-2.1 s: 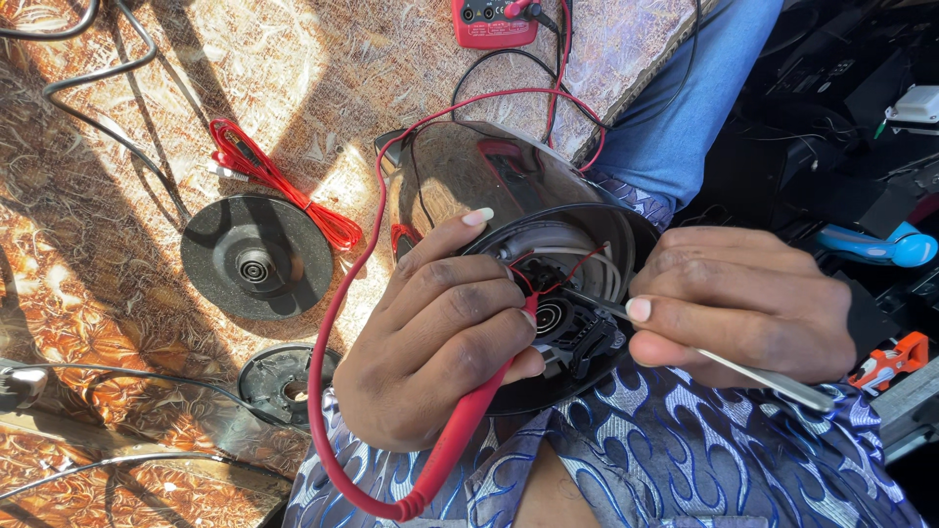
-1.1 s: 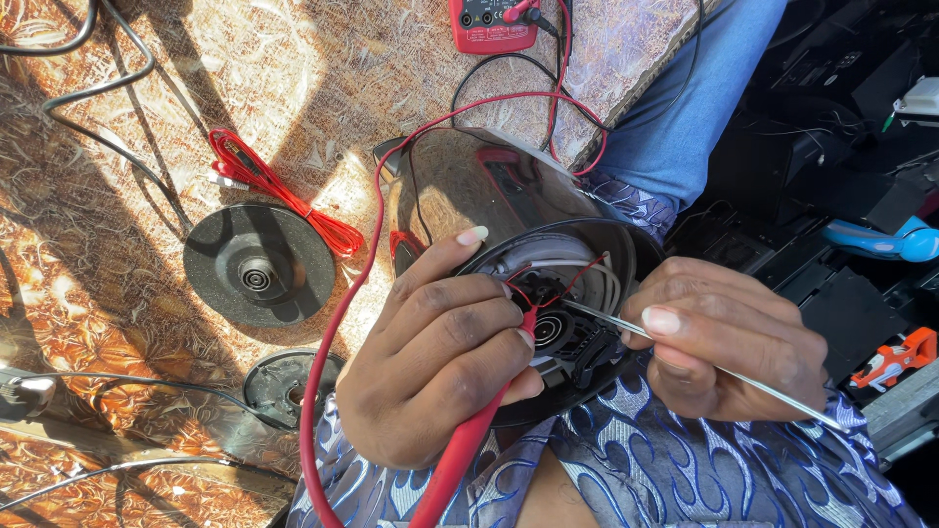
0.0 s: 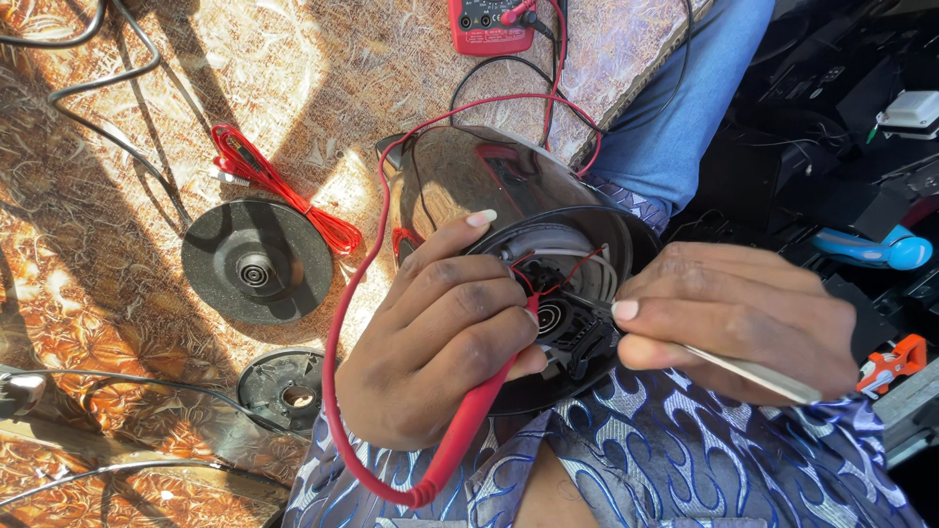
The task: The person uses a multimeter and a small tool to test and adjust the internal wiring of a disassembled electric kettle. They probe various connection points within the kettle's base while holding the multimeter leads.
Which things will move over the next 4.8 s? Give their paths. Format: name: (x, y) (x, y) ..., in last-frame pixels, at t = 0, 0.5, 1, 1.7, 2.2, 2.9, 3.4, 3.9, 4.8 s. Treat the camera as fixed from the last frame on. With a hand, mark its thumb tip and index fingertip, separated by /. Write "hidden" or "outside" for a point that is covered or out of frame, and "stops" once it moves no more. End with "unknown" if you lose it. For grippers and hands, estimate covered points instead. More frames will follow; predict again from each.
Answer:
steel electric kettle: (524, 245) (507, 251) (499, 248) (499, 240) (512, 238) (533, 247) (516, 256) (516, 260) (523, 221)
red multimeter probe with lead: (475, 406) (479, 404) (473, 401) (468, 403) (478, 400) (485, 408) (495, 411) (492, 408) (495, 401)
metal tweezers: (690, 349) (671, 357) (663, 366) (682, 339) (698, 360) (697, 398) (669, 395) (666, 391) (735, 360)
right hand: (633, 366)/(614, 324) (598, 369)/(606, 331) (584, 364)/(621, 329) (625, 338)/(629, 304) (660, 375)/(658, 342) (690, 425)/(645, 364) (652, 413)/(626, 357) (617, 380)/(619, 354) (698, 371)/(670, 343)

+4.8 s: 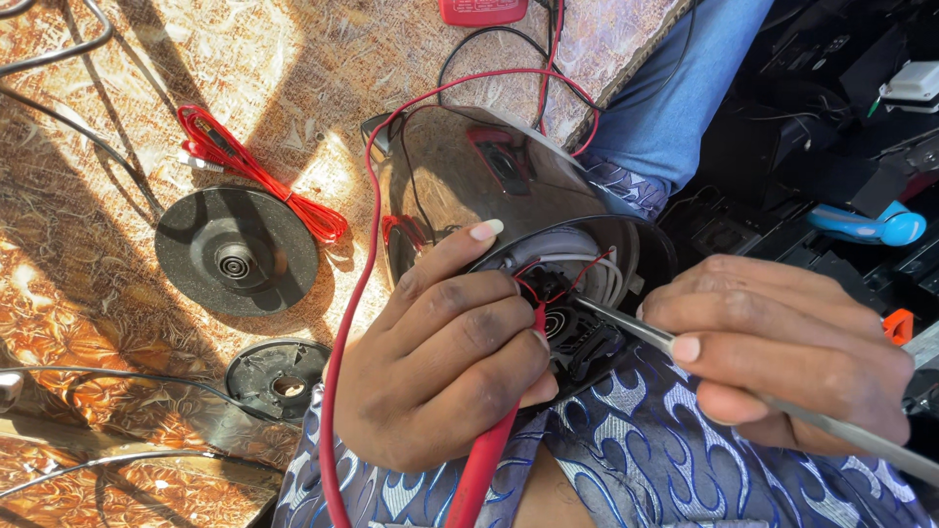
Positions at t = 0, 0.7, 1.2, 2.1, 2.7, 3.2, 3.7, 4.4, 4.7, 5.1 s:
steel electric kettle: (521, 238) (527, 228) (513, 235) (525, 211) (505, 206) (482, 215) (482, 223) (479, 231) (481, 233) (485, 236)
red multimeter probe with lead: (491, 440) (498, 431) (496, 437) (470, 412) (467, 412) (458, 419) (453, 425) (453, 428) stops
metal tweezers: (751, 390) (662, 408) (683, 399) (720, 287) (704, 294) (682, 292) (680, 289) (677, 302) (675, 310) (670, 324)
left hand: (547, 388)/(537, 352) (554, 388)/(544, 346) (554, 387)/(542, 347) (533, 371)/(525, 332) (523, 368)/(516, 337) (510, 376)/(510, 333) (513, 372)/(508, 336) (517, 372)/(509, 342) (512, 377)/(509, 343) (512, 379)/(510, 340)
right hand: (712, 406)/(678, 362) (619, 398)/(632, 368) (621, 372)/(652, 368) (729, 306)/(709, 289) (709, 314)/(690, 301) (698, 307)/(680, 295) (698, 308)/(686, 291) (687, 321)/(677, 302) (688, 322)/(674, 312) (662, 325)/(673, 322)

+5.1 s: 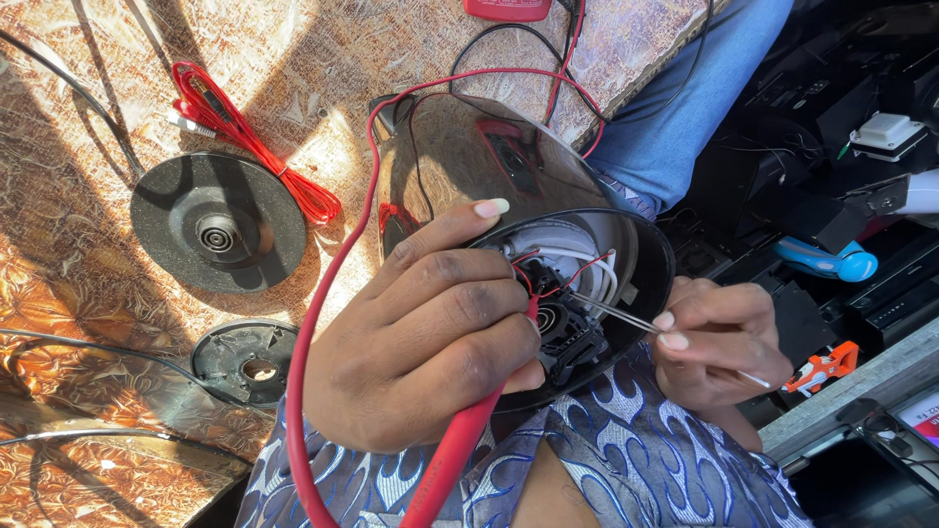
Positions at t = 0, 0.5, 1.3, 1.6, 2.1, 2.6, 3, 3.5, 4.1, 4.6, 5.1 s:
steel electric kettle: (519, 229) (518, 226) (514, 220) (513, 216) (499, 207) (492, 212) stops
left hand: (539, 375)/(533, 337) (530, 371)/(524, 330) (528, 367)/(524, 330) (531, 366)/(522, 331) (525, 363)/(520, 333) (524, 373)/(523, 336) (526, 371)/(523, 340) (522, 371)/(519, 340) (522, 365)/(519, 334) stops
right hand: (659, 336)/(671, 334) (648, 335)/(657, 345) (669, 318)/(672, 330) (665, 337)/(691, 336) (664, 324)/(692, 345) (677, 353)/(683, 348) (679, 360)/(688, 354) (688, 359)/(687, 353) (660, 340)/(674, 350) (647, 334)/(662, 349) (731, 400)/(664, 356)

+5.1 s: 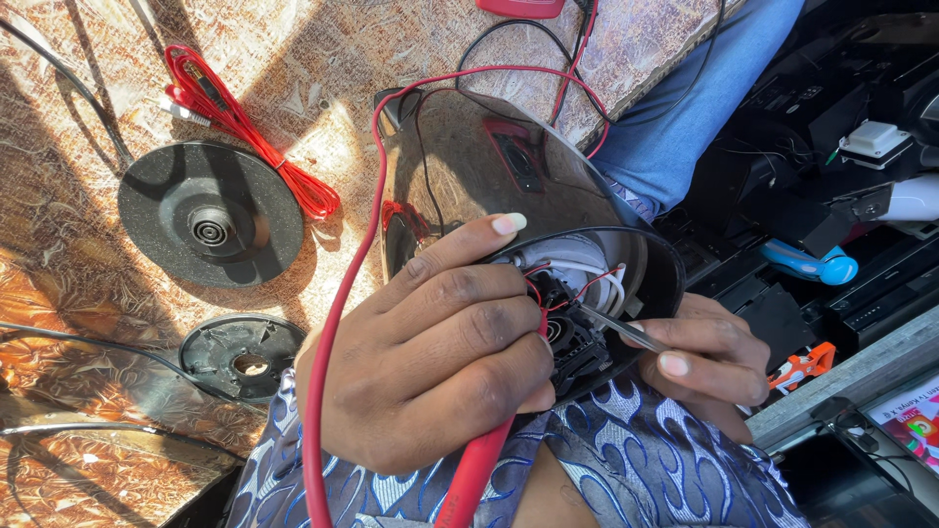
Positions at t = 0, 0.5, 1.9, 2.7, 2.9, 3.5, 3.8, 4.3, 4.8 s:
steel electric kettle: (522, 229) (527, 231) (546, 271) (525, 247) (521, 246) (578, 269) (632, 322) (652, 349) (596, 324)
red multimeter probe with lead: (486, 444) (482, 440) (488, 455) (488, 453) (486, 455) (499, 470) (564, 492) (590, 477) (631, 459)
metal tweezers: (668, 355) (642, 369) (685, 439) (665, 432) (654, 429) (723, 436) (771, 443) (841, 396) (818, 408)
left hand: (550, 399)/(539, 357) (554, 392)/(543, 353) (569, 413)/(558, 367) (553, 404)/(543, 365) (552, 414)/(544, 366) (594, 430)/(576, 373) (661, 447)/(632, 407) (667, 447)/(641, 412) (657, 411)/(631, 384)
right hand: (740, 416)/(673, 368) (626, 363)/(651, 380) (635, 457)/(638, 404) (622, 418)/(645, 410) (611, 392)/(630, 381) (716, 475)/(694, 406) (780, 497)/(738, 419) (927, 435)/(863, 380) (895, 449)/(838, 393)

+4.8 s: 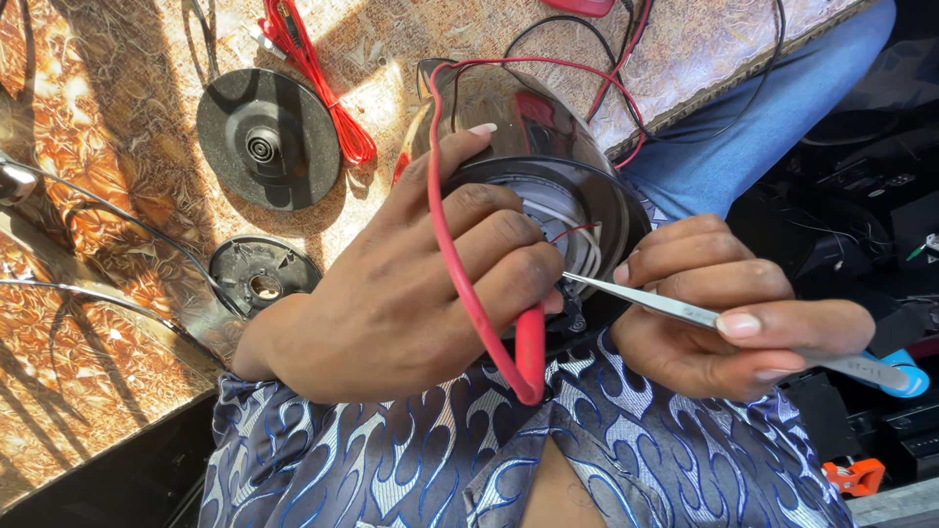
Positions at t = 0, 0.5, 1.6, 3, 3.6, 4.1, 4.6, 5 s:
steel electric kettle: (524, 191) (492, 182) (457, 174) (422, 159) (424, 153) stops
red multimeter probe with lead: (530, 334) (516, 343) (483, 362) (450, 334) (453, 330) (441, 323) (439, 325) (448, 325)
metal tweezers: (731, 326) (710, 334) (663, 314) (644, 308) (626, 321) (635, 330) (635, 328) (620, 334)
left hand: (565, 290)/(549, 264) (535, 284)/(534, 279) (480, 292)/(512, 283) (467, 286)/(485, 266) (459, 268)/(482, 272) (459, 273)/(472, 267) (460, 280)/(472, 267) (470, 279)/(478, 263)
right hand: (796, 368)/(756, 317) (772, 379)/(730, 326) (691, 336)/(695, 320) (662, 326)/(670, 318) (630, 323)/(645, 339) (641, 313)/(656, 342) (657, 359)/(668, 340) (623, 323)/(642, 348)

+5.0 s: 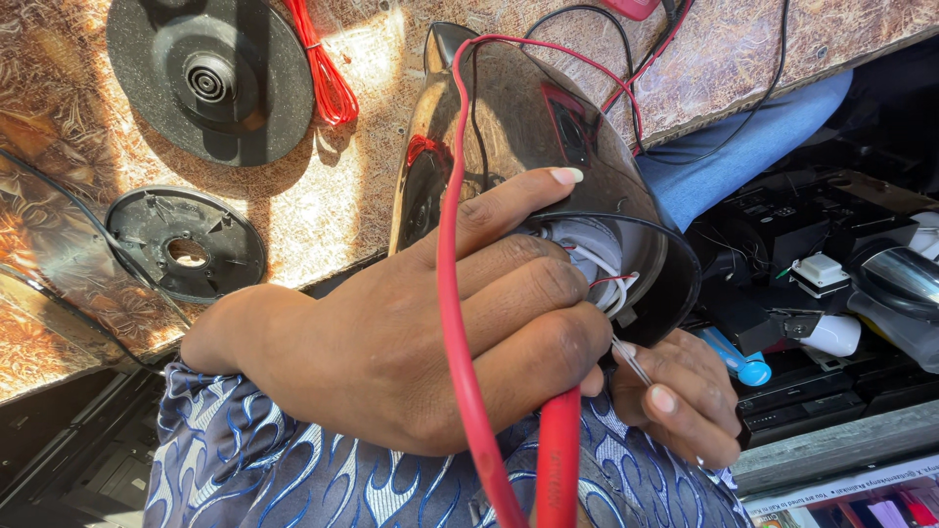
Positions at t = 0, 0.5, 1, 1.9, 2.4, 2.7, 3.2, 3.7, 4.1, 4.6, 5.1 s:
steel electric kettle: (538, 188) (536, 179) (540, 175) (566, 197) (551, 221) (544, 240) (551, 223) (508, 198) (510, 200) (500, 201) (501, 207)
red multimeter probe with lead: (560, 422) (558, 422) (544, 421) (564, 412) (636, 464) (656, 463) (622, 465) (604, 446) (605, 452) (588, 455) (578, 461)
metal tweezers: (646, 380) (636, 379) (623, 378) (643, 385) (634, 391) (639, 390) (649, 387) (658, 366) (630, 387) (676, 381) (745, 427)
left hand: (604, 376)/(587, 339) (595, 365)/(580, 340) (596, 371)/(577, 333) (596, 343)/(582, 338) (616, 382)/(580, 364) (601, 348)/(566, 358) (606, 366)/(583, 351) (581, 340)/(583, 325) (582, 342)/(588, 322) (576, 357)/(571, 339) (570, 369)/(572, 343)
right hand: (648, 368)/(670, 399) (622, 366)/(653, 392) (619, 368)/(638, 398) (631, 385)/(662, 398) (627, 414)/(649, 410) (626, 405)/(644, 413) (661, 424)/(683, 410) (635, 388)/(693, 381) (473, 431)/(447, 396) (670, 385)/(700, 397) (837, 490)/(776, 423)

